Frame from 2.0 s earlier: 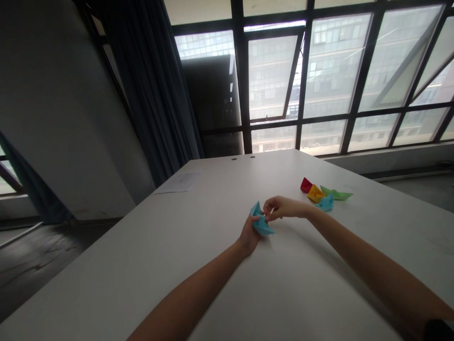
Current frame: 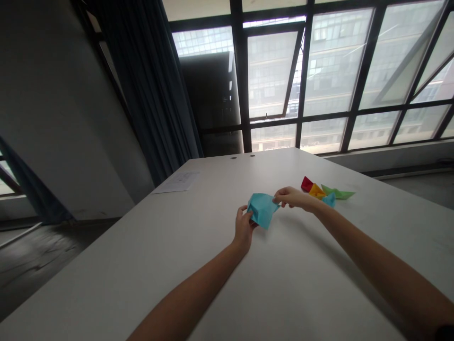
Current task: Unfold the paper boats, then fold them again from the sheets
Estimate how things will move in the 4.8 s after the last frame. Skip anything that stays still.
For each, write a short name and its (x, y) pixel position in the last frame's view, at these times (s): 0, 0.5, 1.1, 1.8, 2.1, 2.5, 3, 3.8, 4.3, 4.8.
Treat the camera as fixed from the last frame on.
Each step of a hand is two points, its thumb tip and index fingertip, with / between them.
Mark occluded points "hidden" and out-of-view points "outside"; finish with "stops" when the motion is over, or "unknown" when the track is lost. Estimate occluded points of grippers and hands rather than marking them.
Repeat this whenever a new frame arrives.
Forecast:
light blue origami paper: (262, 209) (264, 216) (271, 223) (272, 221) (271, 222) (270, 221) (274, 214) (267, 217) (271, 219) (288, 219)
left hand: (254, 211)/(249, 208) (256, 211)/(255, 211) (263, 217)/(262, 211) (258, 214)/(257, 210) (259, 212)/(257, 208) (261, 224)/(259, 209) (262, 230)/(266, 210) (264, 226)/(259, 204) (266, 230)/(264, 204) (270, 232)/(268, 209)
right hand: (273, 202)/(276, 205) (275, 208)/(262, 193) (268, 206)/(267, 206) (269, 211)/(263, 209) (268, 210)/(267, 212) (270, 208)/(270, 208) (278, 191)/(281, 194) (273, 203)/(265, 201) (276, 210)/(271, 209) (276, 187)/(276, 188)

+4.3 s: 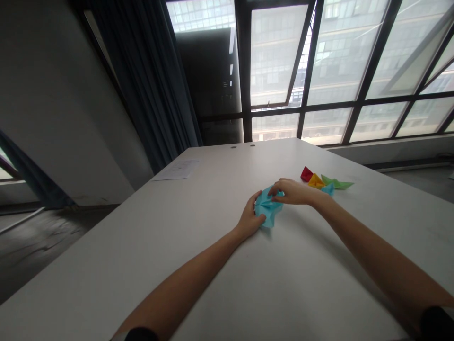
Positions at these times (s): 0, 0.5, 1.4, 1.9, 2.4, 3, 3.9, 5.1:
light blue origami paper: (268, 207) (286, 207) (276, 196) (275, 210) (264, 202) (260, 202) (261, 215) (261, 215)
light blue origami paper: (328, 190) (328, 190) (328, 190) (328, 190) (324, 195) (312, 194) (271, 207) (282, 207)
left hand: (263, 217)/(262, 192) (267, 219)/(266, 197) (253, 208)/(244, 187) (257, 213)/(259, 201) (275, 234)/(268, 214) (272, 225)/(261, 217) (259, 194)/(262, 196) (274, 210)/(267, 197)
right hand: (274, 198)/(269, 198) (275, 175)/(275, 176) (298, 170)/(296, 173) (285, 184)/(285, 187) (326, 196)/(322, 192) (314, 197)/(313, 194) (276, 200)/(288, 198) (276, 185)/(277, 189)

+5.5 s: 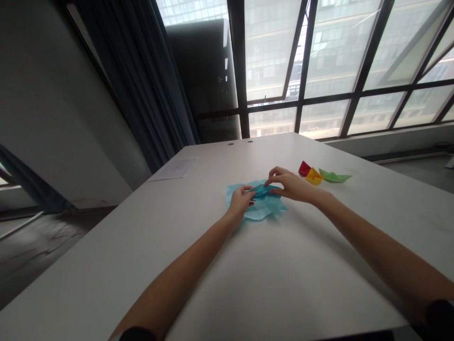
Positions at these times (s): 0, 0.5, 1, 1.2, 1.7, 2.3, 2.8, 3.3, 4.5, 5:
left hand: (257, 192)/(255, 190) (255, 191)/(253, 188) (256, 191)/(254, 188) (252, 187)/(254, 191) (249, 183)/(254, 192) (261, 189)/(256, 189) (259, 189)/(254, 192) (263, 198)/(248, 185) (267, 201)/(265, 193) (260, 192)/(262, 189)
right hand: (272, 190)/(266, 188) (270, 191)/(269, 193) (272, 191)/(269, 193) (272, 194)/(270, 196) (269, 190)/(269, 190) (270, 182)/(269, 183) (270, 193)/(272, 190) (269, 191)/(267, 192) (280, 184)/(270, 188) (279, 182)/(272, 183)

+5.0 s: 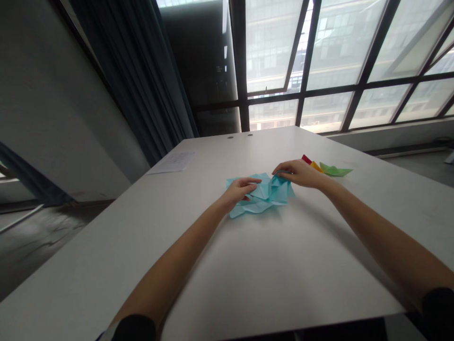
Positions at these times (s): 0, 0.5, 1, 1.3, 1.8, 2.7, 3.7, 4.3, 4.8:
light blue origami paper: (271, 189) (270, 187) (261, 185) (260, 187) (260, 186) (259, 189) (257, 189) (259, 185) (256, 171)
left hand: (260, 185)/(262, 181) (264, 189)/(264, 191) (254, 177)/(251, 184) (250, 173)/(246, 182) (244, 173)/(242, 181) (249, 173)/(246, 178) (240, 172)/(238, 174) (237, 171)/(236, 172) (224, 172)/(227, 173)
right hand: (279, 175)/(273, 176) (278, 178)/(273, 177) (273, 188)/(269, 164) (278, 189)/(271, 164) (286, 180)/(276, 169) (275, 179)/(276, 173) (277, 176)/(274, 171) (275, 176)/(277, 164) (284, 161)/(283, 156)

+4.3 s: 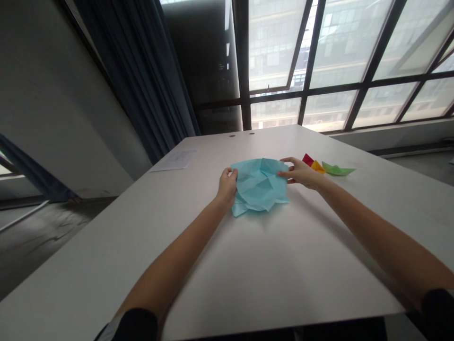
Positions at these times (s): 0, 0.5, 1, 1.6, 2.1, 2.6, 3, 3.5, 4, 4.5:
light blue origami paper: (260, 183) (257, 167) (273, 196) (259, 183) (256, 192) (262, 190) (255, 199) stops
yellow origami paper: (318, 167) (318, 167) (318, 167) (318, 167) (318, 167) (318, 167) (315, 169) (282, 164) (259, 181) (262, 187)
left hand: (238, 169)/(237, 171) (225, 171)/(228, 171) (253, 186)/(247, 175) (240, 178)/(239, 172) (233, 196)/(238, 190) (256, 204)/(253, 199) (258, 210)/(253, 193) (256, 187)/(249, 183) (259, 185)/(257, 181) (265, 190)/(260, 189)
right hand: (276, 175)/(279, 163) (285, 160)/(284, 155) (282, 172)/(279, 166) (280, 170)/(278, 159) (272, 188)/(268, 182) (275, 189)/(274, 183) (310, 174)/(312, 171) (290, 172)/(287, 171) (266, 187)/(264, 182) (268, 189)/(268, 190)

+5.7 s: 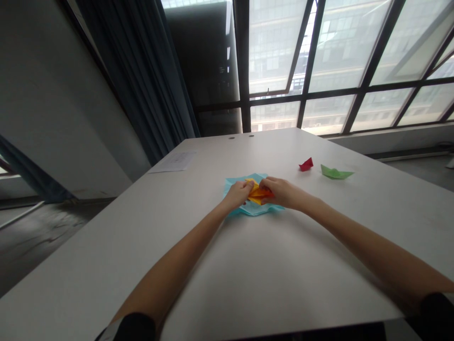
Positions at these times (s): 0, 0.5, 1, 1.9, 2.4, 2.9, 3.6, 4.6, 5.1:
yellow origami paper: (259, 193) (253, 191) (247, 177) (258, 184) (259, 188) (264, 189) (259, 184) (256, 177) (253, 177)
left hand: (254, 181)/(255, 192) (247, 180)/(250, 187) (232, 175)/(238, 178) (247, 173)/(248, 184) (245, 168)/(253, 175) (261, 188)/(260, 176) (254, 187)/(257, 177) (245, 177)/(246, 172) (246, 175)/(242, 171)
right hand: (264, 200)/(262, 193) (265, 189)/(262, 191) (267, 188)/(262, 186) (268, 182)/(264, 177) (264, 193)/(260, 188) (263, 192)/(257, 174) (268, 182)/(256, 176) (272, 172)/(275, 168) (266, 181)/(265, 183)

